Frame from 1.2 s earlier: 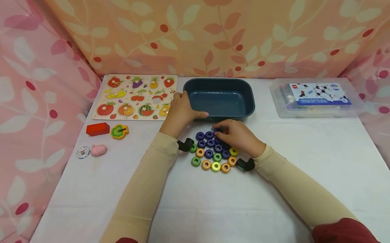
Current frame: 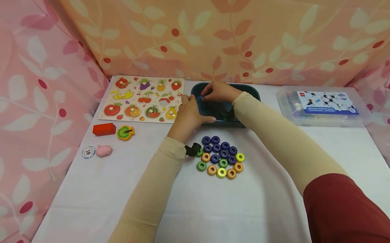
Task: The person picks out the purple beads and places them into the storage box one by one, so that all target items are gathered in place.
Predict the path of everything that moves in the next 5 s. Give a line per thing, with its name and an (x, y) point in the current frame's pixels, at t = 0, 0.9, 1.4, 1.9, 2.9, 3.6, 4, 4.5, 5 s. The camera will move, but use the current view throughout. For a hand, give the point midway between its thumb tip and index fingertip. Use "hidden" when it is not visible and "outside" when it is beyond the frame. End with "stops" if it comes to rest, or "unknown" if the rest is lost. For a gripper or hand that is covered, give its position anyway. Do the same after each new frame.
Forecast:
purple ring bead: (233, 151) (233, 151) (233, 149) (235, 128) (216, 101) stops
purple ring bead: (225, 146) (225, 146) (225, 146) (225, 146) (225, 146) (225, 146) (225, 145) (229, 104) (225, 101)
right hand: (202, 97) (229, 131) (229, 150) (232, 132) (213, 100) (225, 133) (222, 147) (226, 105) (221, 98)

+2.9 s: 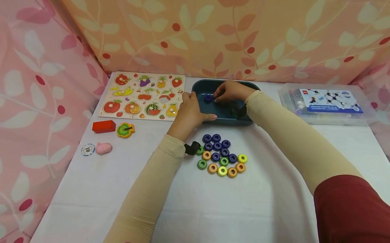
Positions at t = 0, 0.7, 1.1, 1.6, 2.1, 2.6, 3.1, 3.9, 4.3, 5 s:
purple ring bead: (225, 144) (225, 144) (226, 143) (230, 102) (226, 98) stops
purple ring bead: (232, 158) (232, 158) (232, 158) (232, 158) (232, 158) (232, 158) (232, 158) (234, 152) (239, 113) (233, 99)
right hand: (214, 98) (226, 131) (223, 146) (227, 103) (223, 96) (228, 91) (230, 147) (229, 155) (234, 115) (230, 96)

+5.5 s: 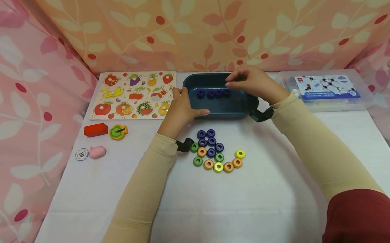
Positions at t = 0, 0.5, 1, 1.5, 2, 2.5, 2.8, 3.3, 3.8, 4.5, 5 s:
purple ring bead: (219, 147) (219, 147) (219, 147) (213, 95) (201, 99) stops
purple ring bead: (211, 133) (211, 133) (211, 133) (211, 133) (211, 133) (211, 133) (211, 133) (211, 134) (216, 110) (209, 99) (209, 100)
right hand: (225, 86) (218, 147) (217, 150) (210, 99) (198, 99) (206, 97) (211, 132) (210, 137) (215, 113) (207, 98) (212, 100)

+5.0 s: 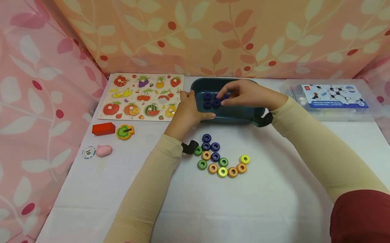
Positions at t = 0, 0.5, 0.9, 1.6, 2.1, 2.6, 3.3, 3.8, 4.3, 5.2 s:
purple ring bead: (207, 138) (207, 138) (207, 137) (225, 101) stops
purple ring bead: (215, 146) (215, 146) (215, 146) (215, 146) (215, 146) (215, 146) (217, 146) (231, 109) (235, 103) (235, 104)
right hand: (219, 104) (206, 139) (204, 140) (223, 103) (223, 98) (218, 129) (213, 149) (227, 111) (230, 101) (204, 147)

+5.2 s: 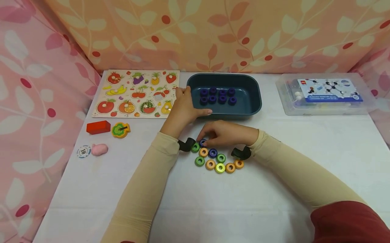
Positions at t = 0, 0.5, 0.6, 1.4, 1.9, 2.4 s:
purple ring bead: (204, 142) (205, 143) (208, 143) (212, 103) stops
right hand: (201, 144) (203, 145) (205, 143) (211, 102) (214, 124) (209, 156)

